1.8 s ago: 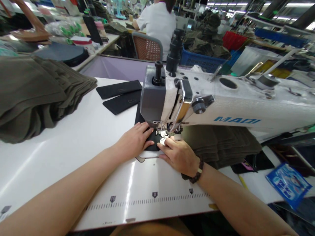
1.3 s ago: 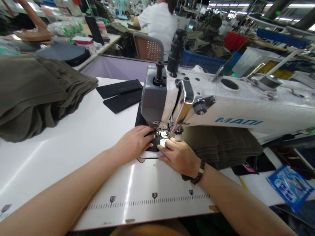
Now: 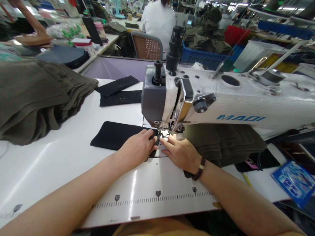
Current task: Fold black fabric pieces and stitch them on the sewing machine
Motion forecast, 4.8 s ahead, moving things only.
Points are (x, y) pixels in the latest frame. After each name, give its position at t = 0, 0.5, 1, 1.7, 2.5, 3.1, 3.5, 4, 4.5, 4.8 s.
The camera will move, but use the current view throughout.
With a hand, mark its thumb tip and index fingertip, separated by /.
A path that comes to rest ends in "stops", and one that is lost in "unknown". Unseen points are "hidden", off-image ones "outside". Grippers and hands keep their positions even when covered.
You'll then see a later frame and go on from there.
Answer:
black fabric piece: (122, 136) (123, 144) (126, 147) (126, 129) (122, 106) (146, 136) (148, 130) (146, 126) (145, 128) (143, 123)
left hand: (157, 144)/(155, 140) (159, 147)/(156, 144) (152, 161)/(158, 155) (152, 140)/(157, 137) (115, 110)/(127, 99) (153, 157)/(156, 147) (157, 147)/(158, 139) (156, 144)/(158, 138) (153, 148)/(156, 144) (153, 145)/(157, 141)
right hand: (162, 150)/(160, 140) (163, 150)/(162, 145) (162, 162)/(163, 158) (163, 150)/(162, 146) (164, 150)/(163, 148) (162, 159)/(162, 154) (163, 152)/(162, 146) (163, 150)/(161, 142) (162, 152)/(161, 147) (163, 148)/(161, 141)

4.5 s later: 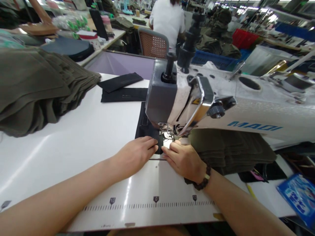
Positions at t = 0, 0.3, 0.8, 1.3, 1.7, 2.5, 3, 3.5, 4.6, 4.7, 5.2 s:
black fabric piece: (147, 128) (145, 123) (142, 115) (142, 114) (142, 114) (147, 111) (118, 148) (112, 151) (52, 149) (48, 153) (48, 153)
left hand: (154, 150)/(157, 146) (153, 146)/(158, 142) (154, 136)/(154, 138) (153, 136)/(153, 139) (154, 136)/(154, 139) (156, 136)/(158, 133) (105, 187)/(120, 175) (92, 199)/(107, 184) (43, 187)/(63, 176) (71, 186)/(91, 174) (184, 132)/(179, 112)
right hand: (163, 155)/(162, 150) (164, 151)/(162, 143) (164, 151)/(162, 145) (164, 151)/(162, 144) (164, 151)/(162, 144) (165, 151)/(161, 146) (155, 166)/(149, 162) (122, 147)/(122, 136) (152, 203)/(155, 205) (173, 201)/(184, 213) (184, 194)/(192, 207)

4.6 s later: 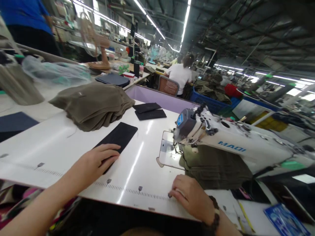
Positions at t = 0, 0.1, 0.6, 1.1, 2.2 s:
left hand: (120, 159)/(122, 158) (143, 157)/(144, 157) (201, 136)/(196, 131) (204, 132)/(196, 133) (203, 128)/(203, 127)
right hand: (172, 190)/(173, 194) (185, 194)/(192, 205) (192, 193)/(197, 206) (192, 196)/(197, 207) (192, 198)/(195, 206)

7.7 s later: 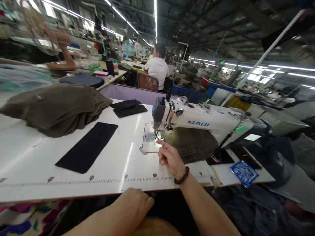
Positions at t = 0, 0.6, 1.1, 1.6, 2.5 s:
pink thread snips: (216, 159) (216, 159) (216, 159) (216, 159) (225, 158)
left hand: (141, 213)/(146, 215) (148, 182)/(149, 186) (147, 178)/(150, 180) (162, 151)/(167, 148) (161, 151)/(161, 152)
right hand: (158, 149)/(155, 143) (158, 143)/(155, 133) (163, 146)/(161, 134) (176, 184)/(170, 162) (231, 160)/(229, 162)

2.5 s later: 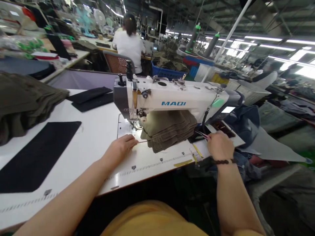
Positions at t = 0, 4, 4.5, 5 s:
left hand: (137, 142)/(138, 143) (126, 129)/(128, 129) (127, 128)/(129, 128) (126, 127)/(129, 127)

